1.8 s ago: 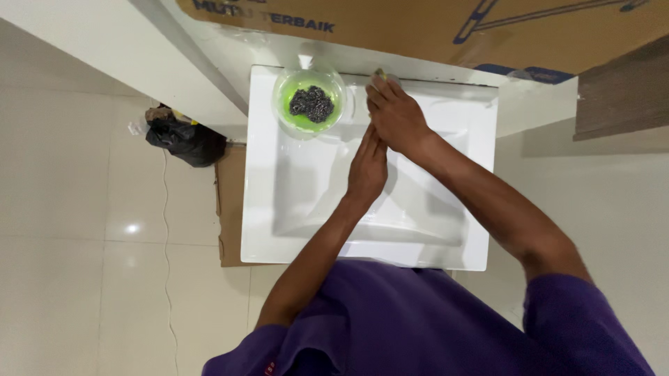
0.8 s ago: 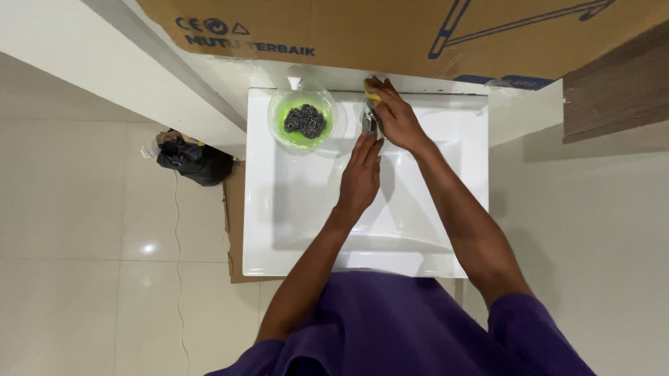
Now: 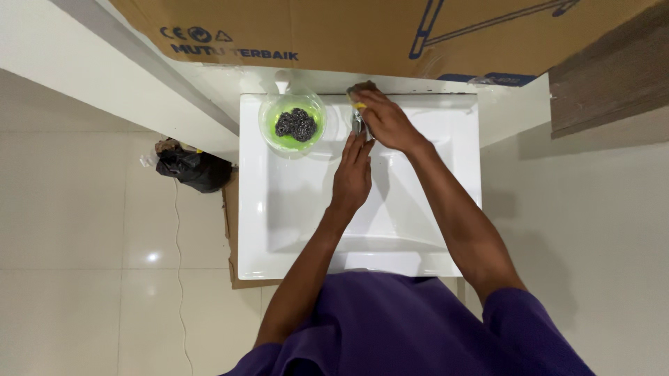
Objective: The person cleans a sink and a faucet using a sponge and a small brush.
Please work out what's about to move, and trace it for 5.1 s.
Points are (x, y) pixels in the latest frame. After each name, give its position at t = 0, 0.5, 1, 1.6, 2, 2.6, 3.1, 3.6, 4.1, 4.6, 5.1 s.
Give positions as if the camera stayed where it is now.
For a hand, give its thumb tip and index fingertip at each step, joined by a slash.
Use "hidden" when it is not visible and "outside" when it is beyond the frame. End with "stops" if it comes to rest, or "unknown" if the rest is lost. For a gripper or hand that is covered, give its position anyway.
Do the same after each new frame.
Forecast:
yellow and green sponge: (359, 97) (365, 105) (360, 113) (361, 101) (367, 121) (366, 129) (358, 106) (364, 124) (364, 120) (364, 104) (367, 131)
left hand: (366, 160)/(371, 141) (364, 160)/(370, 140) (366, 161)/(370, 140) (367, 161)/(370, 140) (367, 158)/(369, 138) (365, 159)/(367, 137) (365, 158)/(368, 138) (367, 159)/(369, 137) (368, 159)/(368, 141) (368, 158)/(367, 135) (352, 142)/(358, 122)
right hand: (367, 112)/(353, 97) (377, 120)/(365, 102) (371, 131)/(357, 117) (368, 118)/(354, 105) (384, 131)/(368, 122) (381, 144)/(363, 140) (367, 121)/(352, 112) (378, 140)/(361, 133) (374, 143)/(360, 133) (377, 114)/(360, 105) (375, 146)/(367, 128)

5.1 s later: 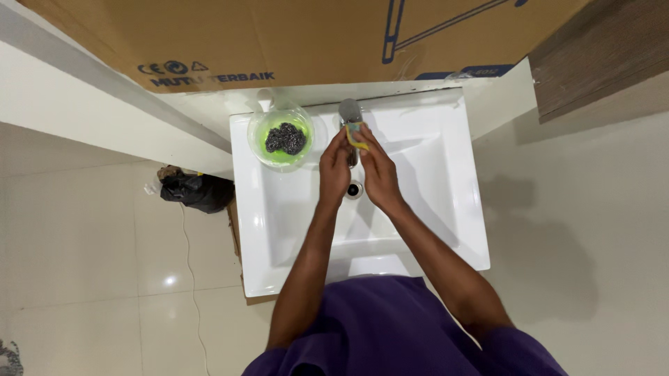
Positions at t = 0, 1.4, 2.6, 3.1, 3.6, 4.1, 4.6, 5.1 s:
yellow and green sponge: (355, 136) (365, 112) (366, 120) (345, 154) (349, 158) (347, 148) (361, 141) (360, 108)
left hand: (343, 148)/(348, 128) (366, 139)/(356, 122) (342, 137)/(340, 120) (335, 132)/(335, 118) (336, 132)/(335, 120) (335, 131)/(334, 118) stops
right hand: (364, 151)/(355, 134) (373, 120)/(362, 105) (379, 123)/(370, 111) (348, 171)/(340, 155) (353, 185)/(343, 166) (345, 157)/(339, 141) (365, 150)/(362, 131) (361, 115)/(365, 99)

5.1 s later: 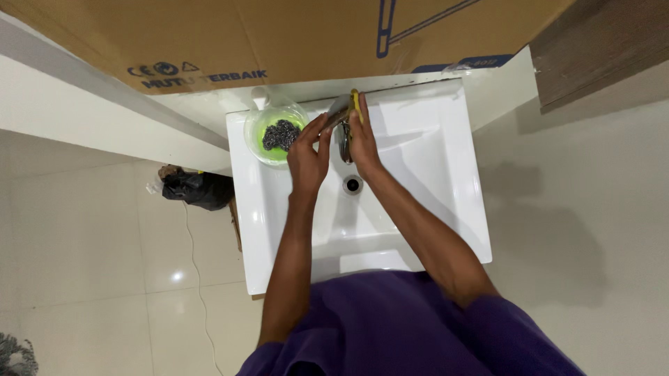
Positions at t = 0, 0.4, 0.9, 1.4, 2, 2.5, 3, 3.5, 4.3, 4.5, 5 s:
yellow and green sponge: (355, 104) (355, 94) (347, 127) (354, 96) (358, 103) (352, 143) (357, 140) (353, 134) (362, 121) (363, 115) (348, 95)
left hand: (328, 128)/(325, 113) (335, 135)/(333, 120) (345, 141)/(345, 130) (346, 141)/(346, 131) (345, 146)/(334, 126) (358, 140)/(350, 122) (345, 137)/(342, 122) (337, 131)/(335, 118) stops
right hand: (356, 112)/(361, 95) (362, 99)/(360, 88) (358, 139)/(354, 121) (365, 101)/(360, 92) (364, 110)/(357, 97) (354, 162)/(357, 135) (354, 165)/(347, 145) (355, 153)/(350, 132) (371, 117)/(364, 104) (370, 122)/(367, 103) (355, 106)/(349, 88)

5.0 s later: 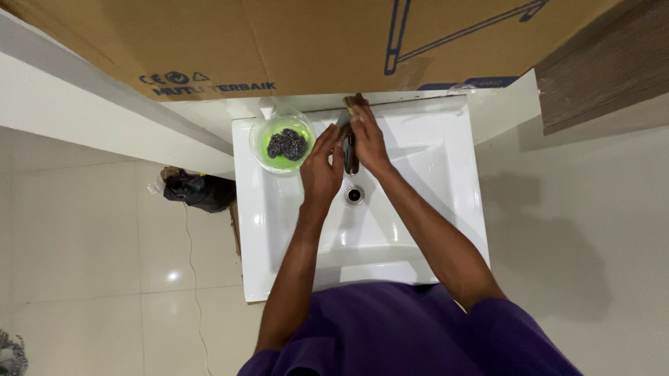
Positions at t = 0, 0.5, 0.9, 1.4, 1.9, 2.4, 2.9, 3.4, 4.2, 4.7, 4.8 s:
yellow and green sponge: (350, 106) (350, 113) (344, 118) (353, 153) (351, 136) (360, 123) (357, 125) (354, 140) (353, 139) (367, 142) (368, 134)
chrome faucet lever handle: (344, 123) (344, 126) (346, 139) (353, 120) (353, 120) (357, 138) (354, 138) (354, 121) stops
left hand: (339, 142)/(337, 126) (343, 150)/(339, 138) (344, 159)/(343, 149) (356, 154)/(341, 118) (344, 148)/(349, 135) (355, 135)/(360, 123) (349, 138)/(356, 128) (346, 152)/(349, 139) (344, 154)/(349, 141) (361, 158)/(366, 145) (360, 147)/(365, 134)
right hand: (356, 116)/(352, 98) (356, 129)/(352, 106) (348, 135)/(336, 123) (356, 157)/(348, 144) (376, 157)/(373, 143) (351, 158)/(348, 154) (355, 160)/(346, 152) (352, 153)/(346, 142) (358, 154)/(349, 138) (371, 153)/(363, 144) (374, 152)/(364, 142)

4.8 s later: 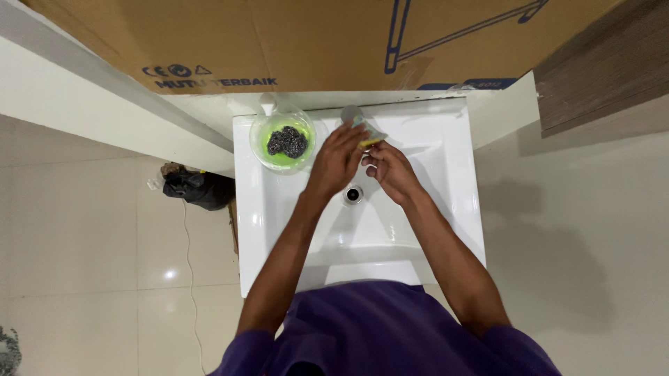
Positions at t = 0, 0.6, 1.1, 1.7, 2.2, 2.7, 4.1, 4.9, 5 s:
yellow and green sponge: (368, 134) (367, 142) (347, 113) (347, 117) (370, 141) (355, 113) (356, 112) (360, 111) (362, 105)
chrome faucet lever handle: (353, 117) (356, 120) (362, 131) (362, 130) (358, 120) (366, 133) (364, 132) (367, 128) (365, 125)
left hand: (360, 147)/(365, 134) (361, 159)/(367, 145) (345, 123)/(349, 118) (350, 128)/(346, 117) (366, 154)/(366, 144) (354, 123)/(358, 111) (352, 121)/(355, 110) (357, 118)/(363, 105) (358, 115)/(365, 99)
right hand: (373, 152)/(364, 142) (373, 156)/(375, 141) (372, 154)/(375, 140) (373, 144)/(371, 130) (388, 137)/(376, 131) (374, 150)/(378, 139) (375, 152)/(379, 140) (381, 140)/(378, 130) (377, 141)/(379, 129)

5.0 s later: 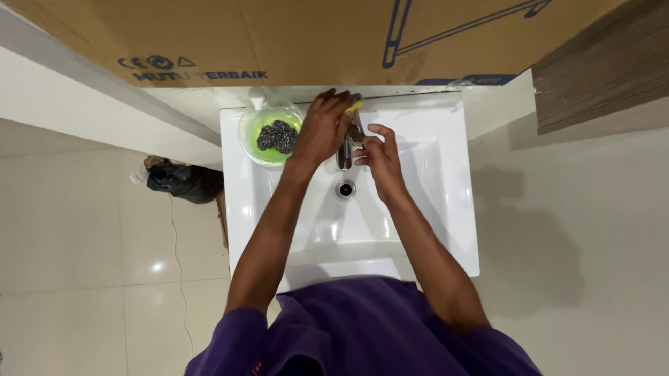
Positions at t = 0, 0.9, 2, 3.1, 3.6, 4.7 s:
yellow and green sponge: (352, 104) (336, 107) (353, 96) (363, 127) (348, 106) (353, 131)
left hand: (348, 115)/(355, 98) (333, 120)/(332, 103) (342, 92)/(348, 93) (360, 131)/(365, 127) (346, 112)/(352, 103) (350, 139)/(356, 125)

